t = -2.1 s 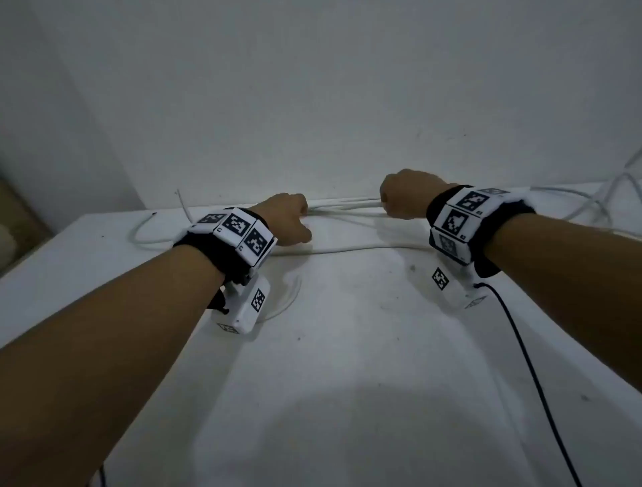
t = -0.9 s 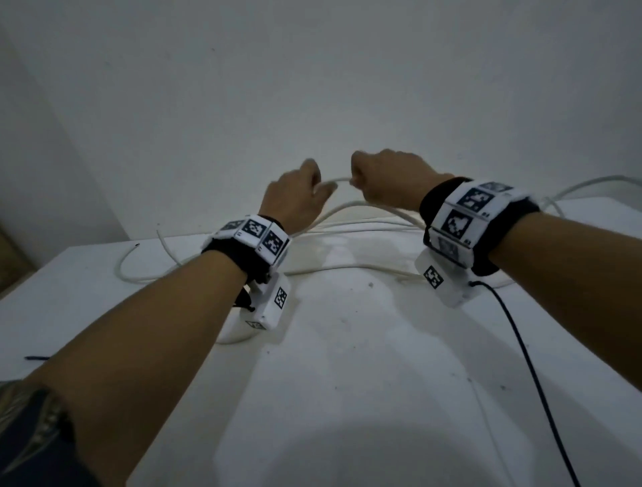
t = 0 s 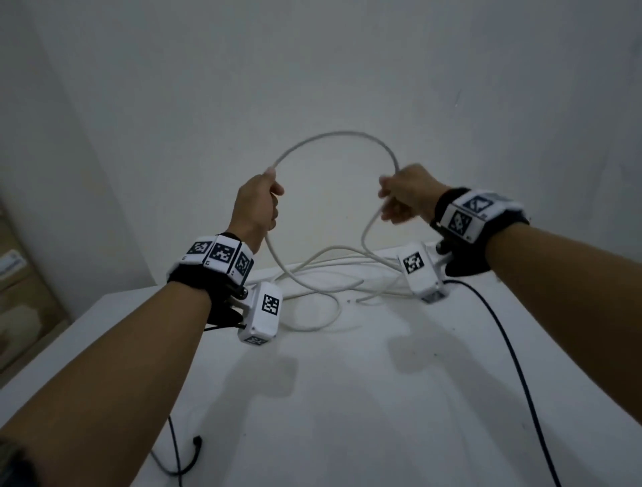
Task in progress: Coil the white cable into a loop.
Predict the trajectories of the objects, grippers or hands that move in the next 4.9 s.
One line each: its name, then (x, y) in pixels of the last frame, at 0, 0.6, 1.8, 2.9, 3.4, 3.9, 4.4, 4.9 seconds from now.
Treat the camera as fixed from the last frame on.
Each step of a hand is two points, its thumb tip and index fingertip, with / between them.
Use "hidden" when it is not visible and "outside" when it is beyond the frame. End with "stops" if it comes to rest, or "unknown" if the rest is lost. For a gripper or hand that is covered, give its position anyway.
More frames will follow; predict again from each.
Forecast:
first white cable: (336, 134) (313, 181) (330, 286) (291, 261) (317, 261) (337, 240) (340, 229) (393, 227)
left hand: (270, 170)/(279, 193) (289, 187)/(324, 226) (268, 307)/(274, 322) (280, 238)/(291, 260) (307, 245)/(307, 254) (327, 224)/(331, 245) (331, 229)/(341, 251) (363, 225)/(407, 270)
right hand: (380, 180)/(381, 198) (372, 102)/(365, 120) (396, 282)/(387, 290) (326, 287)/(337, 301) (417, 212)/(370, 271) (415, 200)/(379, 256) (400, 235)/(392, 235) (386, 235)/(375, 258)

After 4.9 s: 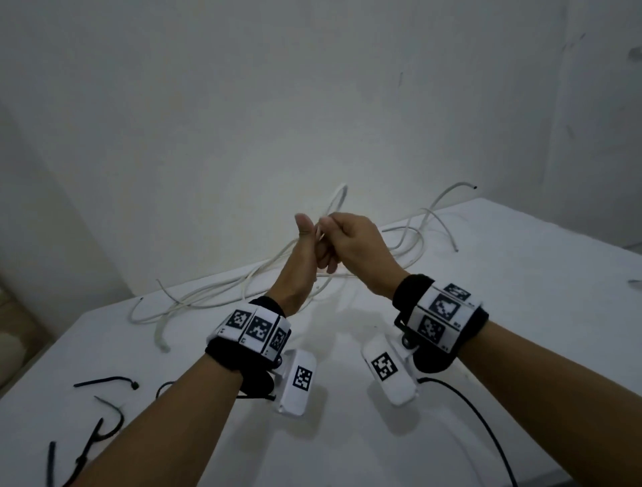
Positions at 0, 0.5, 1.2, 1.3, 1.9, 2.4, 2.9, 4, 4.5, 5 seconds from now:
first white cable: (329, 211) (281, 220) (314, 233) (312, 232) (319, 234) (286, 238) (273, 249) (287, 258) (288, 267) (298, 277)
left hand: (300, 212)/(346, 249) (264, 197)/(300, 208) (284, 210)/(307, 226) (292, 219)/(303, 239) (309, 228)/(319, 250) (264, 212)/(284, 210) (242, 212)/(262, 207) (253, 220)/(257, 237) (282, 234)/(291, 256) (297, 234)/(305, 249)
right hand: (325, 219)/(318, 242) (315, 258)/(325, 265) (327, 211)/(322, 228) (335, 205)/(329, 220) (320, 176)/(312, 196) (287, 225)/(289, 226) (281, 268)/(295, 263) (333, 217)/(340, 192) (298, 225)/(280, 211) (294, 236)/(281, 225)

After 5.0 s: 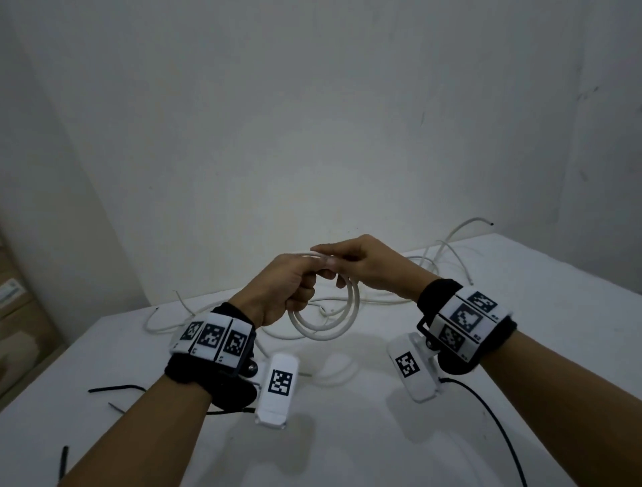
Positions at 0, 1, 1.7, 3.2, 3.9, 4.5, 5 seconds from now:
first white cable: (323, 299) (343, 269) (336, 269) (303, 244) (315, 273) (318, 291) (309, 302)
left hand: (325, 258)/(331, 273) (315, 236)/(339, 242) (312, 235)/(325, 245) (264, 210)/(280, 220) (292, 234)/(300, 247) (301, 243)/(309, 255) (301, 249)/(312, 268)
right hand: (323, 260)/(309, 249) (348, 223)/(335, 213) (331, 229)/(330, 222) (350, 248)/(331, 257) (336, 237)/(323, 226) (329, 257)/(316, 240) (323, 266)/(308, 248)

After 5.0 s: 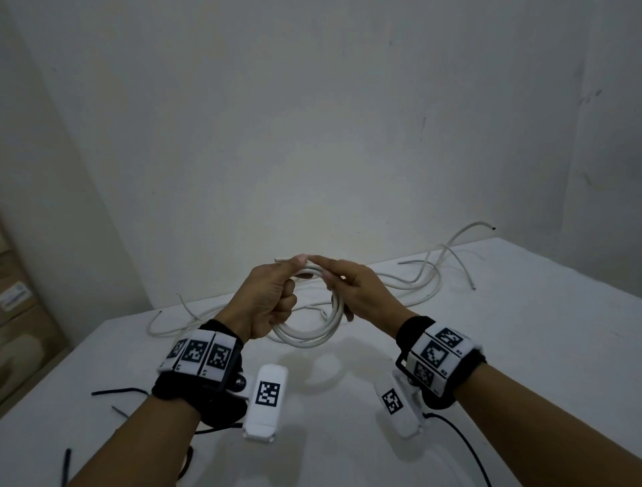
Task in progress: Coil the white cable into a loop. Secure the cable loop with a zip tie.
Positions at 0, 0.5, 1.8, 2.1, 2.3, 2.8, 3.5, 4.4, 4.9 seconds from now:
first white cable: (308, 306) (314, 308) (183, 348) (130, 385) (88, 393) (137, 375) (247, 321) (285, 329) (285, 334)
black zip tie: (187, 463) (187, 463) (187, 463) (187, 463) (187, 463) (208, 420) (296, 308) (281, 281) (288, 280)
left hand: (301, 254)/(311, 272) (289, 272)/(311, 282) (149, 308)/(172, 328) (109, 334)/(108, 359) (65, 343)/(68, 367) (119, 324)/(125, 349) (230, 279)/(240, 300) (281, 282)/(288, 289) (282, 278)/(286, 287)
right hand: (323, 271)/(308, 253) (317, 270)/(304, 260) (175, 293)/(174, 308) (134, 318)/(137, 346) (163, 399)/(169, 403) (210, 457)/(222, 447) (302, 334)/(297, 351) (283, 298)/(285, 302) (293, 272)/(281, 288)

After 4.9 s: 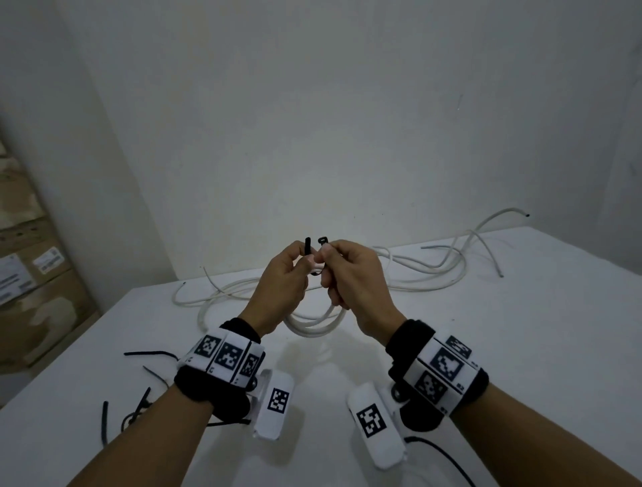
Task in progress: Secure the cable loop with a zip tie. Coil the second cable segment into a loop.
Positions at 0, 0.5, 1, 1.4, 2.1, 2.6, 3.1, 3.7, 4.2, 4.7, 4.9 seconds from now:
first white cable: (315, 306) (307, 306) (304, 314) (318, 328) (333, 338) (339, 337) (339, 338) (329, 337) (339, 370) (334, 368) (334, 368)
black zip tie: (315, 256) (313, 255) (312, 278) (320, 285) (333, 271) (339, 260) (322, 262) (318, 265) (337, 314) (330, 328) (330, 328)
left hand: (313, 251)/(316, 262) (313, 250)/(320, 261) (308, 260)/(320, 270) (316, 259)/(320, 270) (333, 291)/(335, 304) (347, 269)/(347, 293) (333, 274)/(325, 293) (321, 275)/(326, 293) (320, 358)/(314, 344) (325, 310)/(312, 316) (320, 264)/(312, 268)
right hand: (326, 246)/(314, 261) (320, 251)/(312, 273) (308, 252)/(310, 248) (311, 258)/(315, 262) (324, 226)/(329, 236) (336, 220)/(339, 226) (323, 246)/(328, 261) (333, 293)/(333, 310) (343, 343)/(360, 350) (353, 304)/(364, 305) (368, 252)/(377, 257)

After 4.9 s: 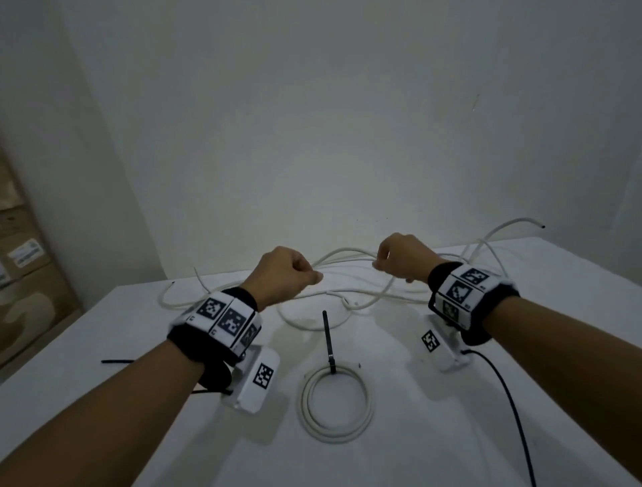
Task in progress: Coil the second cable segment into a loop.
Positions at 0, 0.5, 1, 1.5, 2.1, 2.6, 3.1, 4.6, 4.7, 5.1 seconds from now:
second white cable: (336, 279) (335, 225) (271, 116) (231, 152) (206, 236) (187, 160) (247, 170) (262, 141) (262, 140) (269, 159)
left hand: (322, 272)/(312, 276) (310, 247)/(301, 247) (287, 184)/(247, 148) (227, 165)/(238, 193) (201, 190)/(220, 214) (188, 104)/(213, 131) (235, 115)/(257, 136) (223, 108)/(241, 113) (222, 109)/(240, 114) (228, 161)/(244, 140)
right hand: (374, 261)/(383, 266) (386, 232)/(386, 239) (325, 110)/(325, 118) (331, 137)/(323, 138) (265, 267)/(275, 263) (214, 219)/(225, 222) (226, 194)/(234, 211) (311, 137)/(326, 160) (310, 145)/(321, 166) (315, 147)/(321, 164)

